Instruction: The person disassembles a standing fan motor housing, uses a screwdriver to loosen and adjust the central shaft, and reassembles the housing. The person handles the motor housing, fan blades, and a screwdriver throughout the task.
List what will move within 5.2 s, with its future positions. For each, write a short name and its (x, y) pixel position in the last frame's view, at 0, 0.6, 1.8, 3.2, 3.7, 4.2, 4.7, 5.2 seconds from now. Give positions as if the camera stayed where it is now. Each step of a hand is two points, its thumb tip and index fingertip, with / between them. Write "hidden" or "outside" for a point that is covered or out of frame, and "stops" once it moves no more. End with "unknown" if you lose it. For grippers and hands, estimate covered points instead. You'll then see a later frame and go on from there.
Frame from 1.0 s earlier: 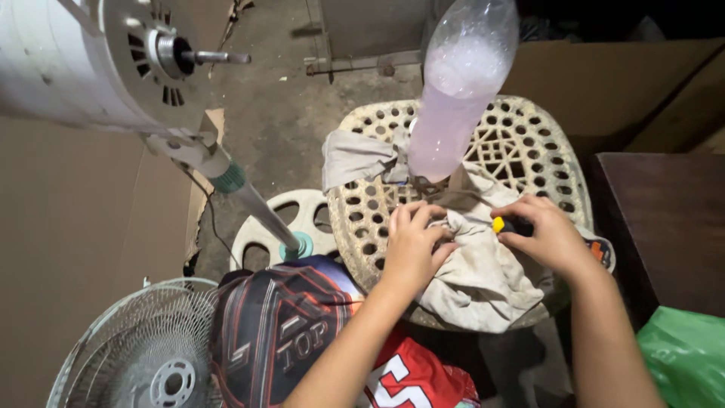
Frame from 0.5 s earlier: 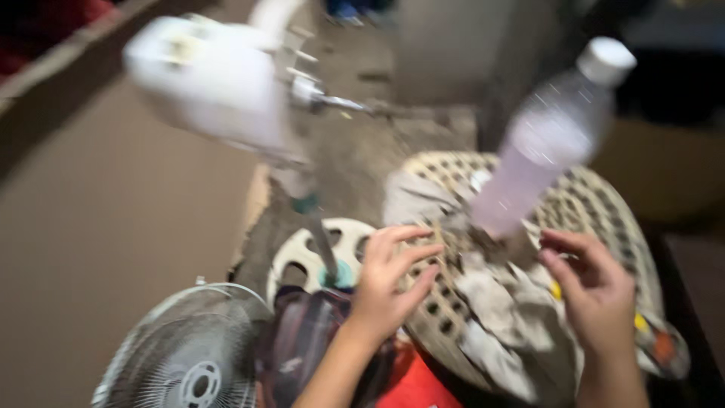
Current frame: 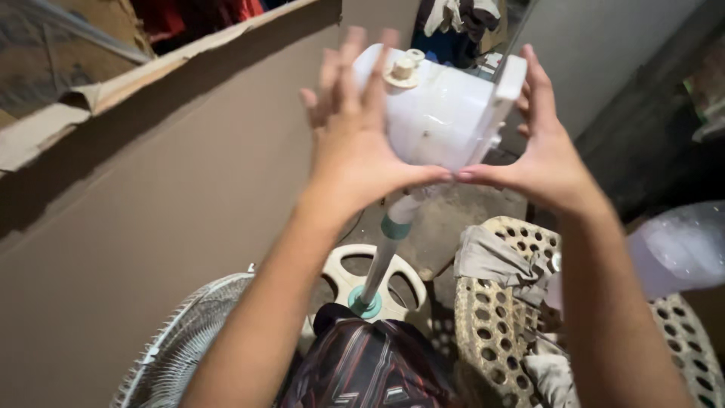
white standing fan with motor housing: (436, 113) (469, 115) (494, 116) (444, 112) (444, 112) (439, 112) (430, 120) (437, 118)
left hand: (440, 178)/(381, 33) (458, 171)/(404, 40) (488, 171)/(420, 60) (428, 193)/(384, 56) (442, 207)/(348, 81) (442, 208)/(361, 73) (434, 183)/(374, 67) (417, 165)/(390, 55)
right hand: (460, 179)/(527, 45) (485, 188)/(494, 82) (495, 176)/(494, 82) (472, 157)/(457, 76) (471, 149)/(460, 67) (475, 152)/(463, 68) (500, 127)/(482, 78) (493, 124)/(460, 58)

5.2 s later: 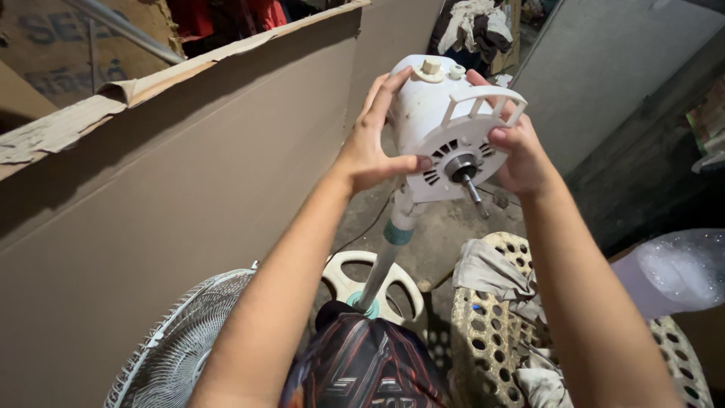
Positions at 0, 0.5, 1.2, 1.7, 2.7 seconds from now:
white standing fan with motor housing: (445, 127) (451, 130) (458, 133) (465, 135) (443, 135)
left hand: (426, 167)/(407, 69) (423, 160)/(438, 92) (431, 149)/(442, 93) (412, 155)/(420, 121) (442, 173)/(422, 95)
right hand: (495, 134)/(469, 75) (488, 143)/(482, 93) (493, 136)/(484, 101) (508, 217)/(517, 176) (496, 187)/(520, 169)

